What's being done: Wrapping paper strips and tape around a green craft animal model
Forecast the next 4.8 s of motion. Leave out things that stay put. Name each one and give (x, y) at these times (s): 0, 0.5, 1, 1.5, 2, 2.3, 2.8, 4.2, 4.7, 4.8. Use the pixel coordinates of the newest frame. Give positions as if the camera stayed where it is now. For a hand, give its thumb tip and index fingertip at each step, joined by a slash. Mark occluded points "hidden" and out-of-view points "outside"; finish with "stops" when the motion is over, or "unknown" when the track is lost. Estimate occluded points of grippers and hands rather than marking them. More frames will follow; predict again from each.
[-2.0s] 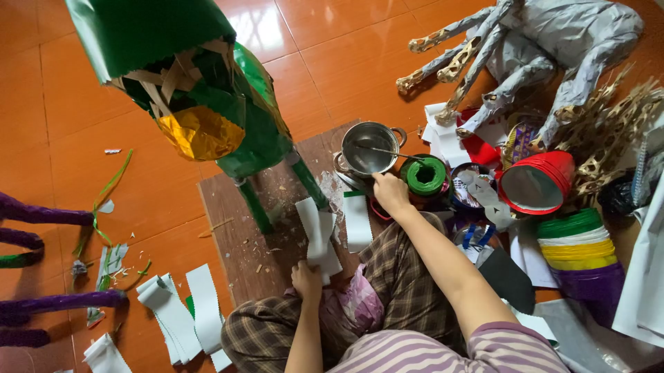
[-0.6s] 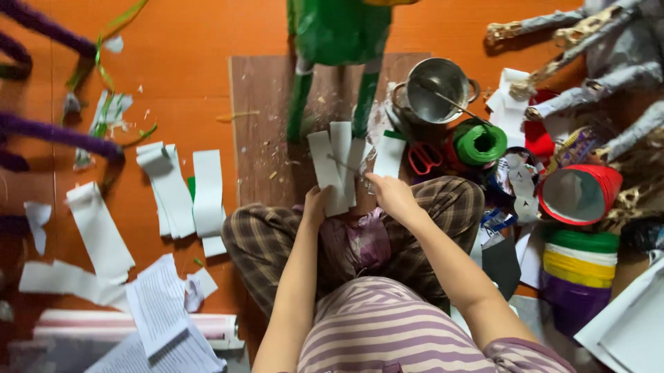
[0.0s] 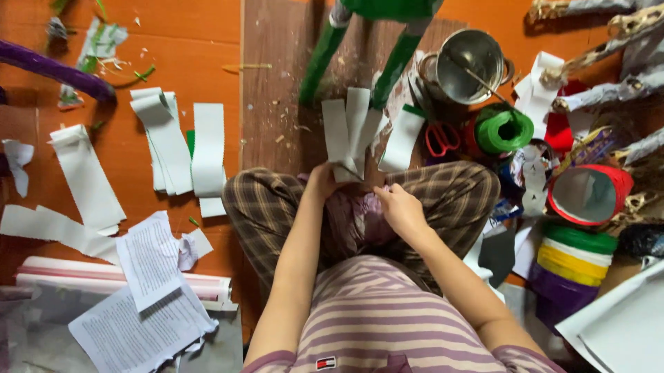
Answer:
thin glue spreading stick: (355, 176) (353, 153) (352, 128) (366, 134) (476, 92) (534, 134) stops
long green paper strip with white back: (337, 138) (337, 135) (342, 141) (341, 141) (337, 141) (338, 137) (389, 120) outside outside outside
green paper animal model: (379, 21) (379, 21) (379, 21) (379, 21) (379, 21) (379, 21) (379, 21) outside outside outside
left hand: (338, 164)/(342, 161) (368, 159)/(342, 146) (363, 188)/(346, 164) (361, 173)/(349, 160) (329, 155)/(340, 147) (315, 139)/(324, 148) (344, 137)/(346, 119) unknown
right hand: (383, 198)/(374, 192) (398, 212)/(391, 203) (368, 151)/(357, 137) (371, 163)/(363, 146) (459, 122)/(459, 110) (373, 152)/(373, 130) (461, 110)/(457, 109) outside outside outside

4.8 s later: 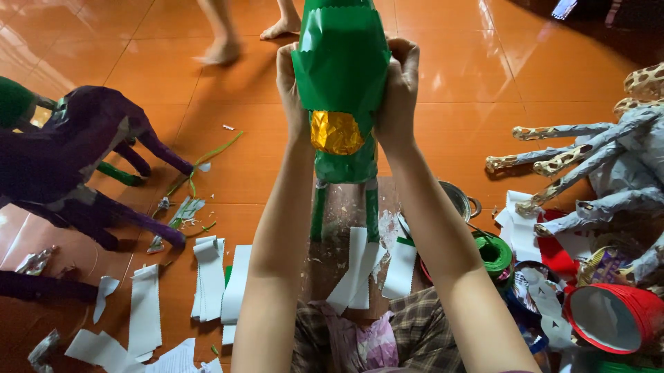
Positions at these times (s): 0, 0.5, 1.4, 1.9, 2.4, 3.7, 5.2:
thin glue spreading stick: (444, 229) (444, 229) (444, 229) (471, 217) (485, 226) (336, 274) (359, 250)
long green paper strip with white back: (353, 271) (353, 271) (353, 271) (382, 261) (375, 266) (323, 267) (339, 259)
green paper animal model: (341, 109) (340, 110) (371, 161) stops
left hand: (309, 56)/(312, 53) (276, 87)/(303, 57) (350, 287)/(351, 281) (366, 311)/(353, 301) (350, 299)/(350, 296) (354, 304)/(360, 300) (350, 283)/(350, 288)
right hand: (389, 62)/(383, 48) (408, 86)/(387, 58) (381, 331)/(381, 325) (472, 247)/(471, 234) (468, 243)/(472, 247) (383, 309)/(378, 305) (368, 260)/(370, 275)

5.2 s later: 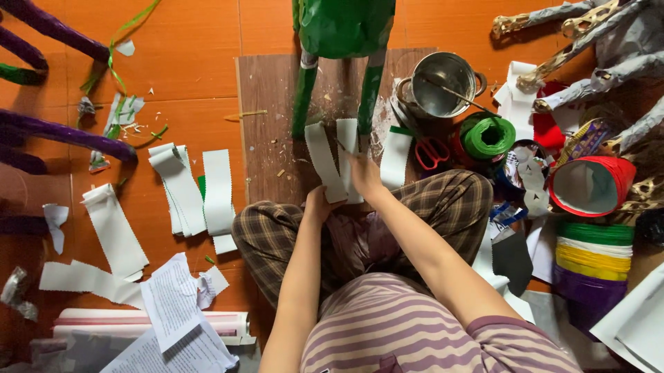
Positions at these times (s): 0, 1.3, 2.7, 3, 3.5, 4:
thin glue spreading stick: (343, 147) (505, 158) stops
long green paper strip with white back: (325, 162) (310, 163) outside outside outside outside
green paper animal model: (369, 11) (369, 11) outside outside outside outside
left hand: (326, 182)/(326, 185) (323, 179)/(321, 162) outside outside outside outside
right hand: (345, 156)/(348, 170) (331, 159)/(328, 157) outside outside outside outside

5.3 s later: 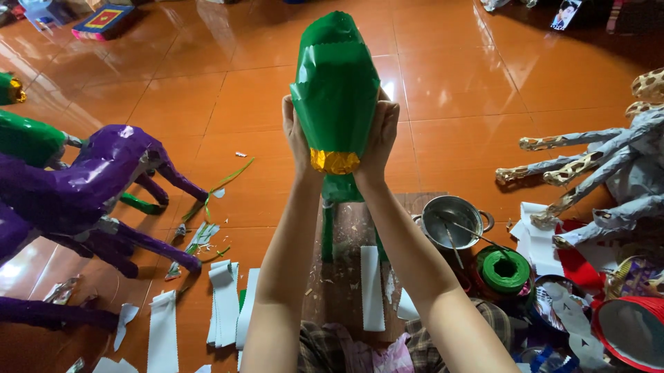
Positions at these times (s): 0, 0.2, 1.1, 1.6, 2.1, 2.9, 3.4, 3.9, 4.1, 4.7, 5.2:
thin glue spreading stick: (454, 247) (454, 247) (454, 247) (454, 247) (454, 247) (454, 247) (454, 247) (438, 236) (396, 256) (328, 283) (325, 307)
long green paper strip with white back: (334, 120) (338, 120) (342, 114) (345, 119) (364, 155) stops
short green paper strip with white back: hidden hidden hidden hidden hidden (437, 285) (434, 305) (381, 300) (375, 305) (377, 298) (368, 292)
green paper animal model: (336, 130) (339, 129) (347, 121) (351, 127) (367, 194) stops
left hand: (301, 101)/(308, 101) (307, 102)/(308, 95) (296, 106)/(332, 101) (298, 106)/(343, 105) (274, 182)/(302, 172) (383, 307)/(387, 306) (428, 312)/(423, 309) (378, 310)/(375, 312) (373, 313)/(370, 316) (378, 311)/(375, 313) (370, 304)/(375, 302)
right hand: (382, 102)/(369, 112) (384, 105)/(380, 101) (381, 121)/(389, 90) (360, 132)/(390, 99) (433, 195)/(424, 175) (433, 306)/(433, 302) (451, 295)/(445, 293) (481, 285)/(476, 271) (472, 309)/(463, 296) (412, 332)/(406, 318) (411, 368)/(404, 355)

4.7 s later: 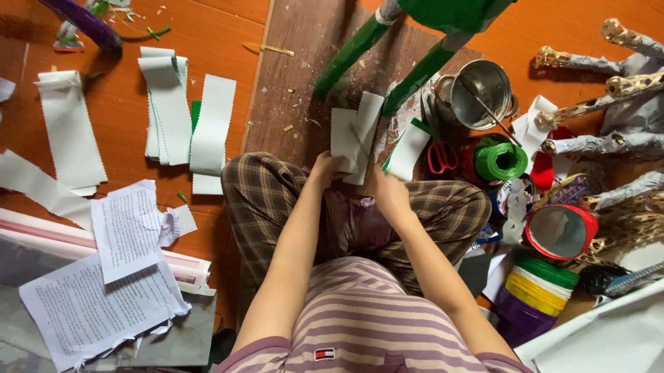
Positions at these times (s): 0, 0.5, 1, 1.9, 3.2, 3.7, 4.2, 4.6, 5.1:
thin glue spreading stick: (360, 142) (357, 187) (365, 138) (379, 148) hidden hidden hidden (572, 184) (572, 184)
short green paper strip with white back: (344, 139) (339, 132) (342, 138) (345, 138) (429, 98) outside outside outside outside
green paper animal model: (436, 19) (436, 19) (436, 19) (436, 19) (436, 19) (436, 19) outside outside outside
left hand: (345, 154)/(335, 152) (342, 147)/(343, 144) (338, 150)/(345, 149) (362, 179)/(344, 152) (373, 67)/(377, 67) unknown
right hand: (380, 183)/(376, 167) (378, 217)/(369, 203) (376, 174)/(367, 156) (382, 172)/(374, 158) (486, 133)/(492, 132) outside outside outside outside

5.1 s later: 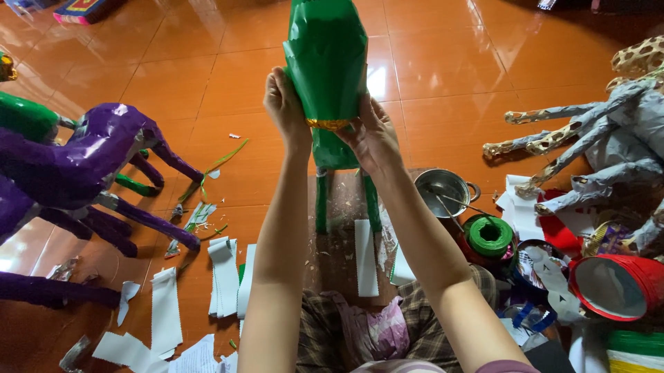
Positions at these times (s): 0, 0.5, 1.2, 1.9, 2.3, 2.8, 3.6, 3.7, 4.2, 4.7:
short green paper strip with white back: (330, 95) (328, 99) (330, 102) (340, 98) (353, 93) (355, 88) (346, 90) (345, 91) (337, 91) (337, 91)
green paper animal model: (331, 98) (330, 104) (332, 104) (340, 97) (343, 95) (341, 94) (345, 94) (345, 95) (345, 94) (339, 101)
left hand: (275, 71)/(289, 92) (272, 72)/(288, 90) (302, 77)/(306, 76) (297, 95)/(311, 75) (305, 92)/(319, 71) (305, 83)/(331, 71) (289, 94)/(317, 80) (296, 90)/(332, 75) (325, 119)/(328, 97) (329, 113)/(323, 95)
right hand: (367, 99)/(352, 93) (369, 102)/(353, 100) (359, 102)/(340, 85) (376, 87)/(374, 58) (388, 88)/(376, 61) (380, 92)/(369, 67) (378, 98)/(386, 70) (374, 98)/(384, 70) (385, 124)/(397, 98) (411, 215)/(407, 204)

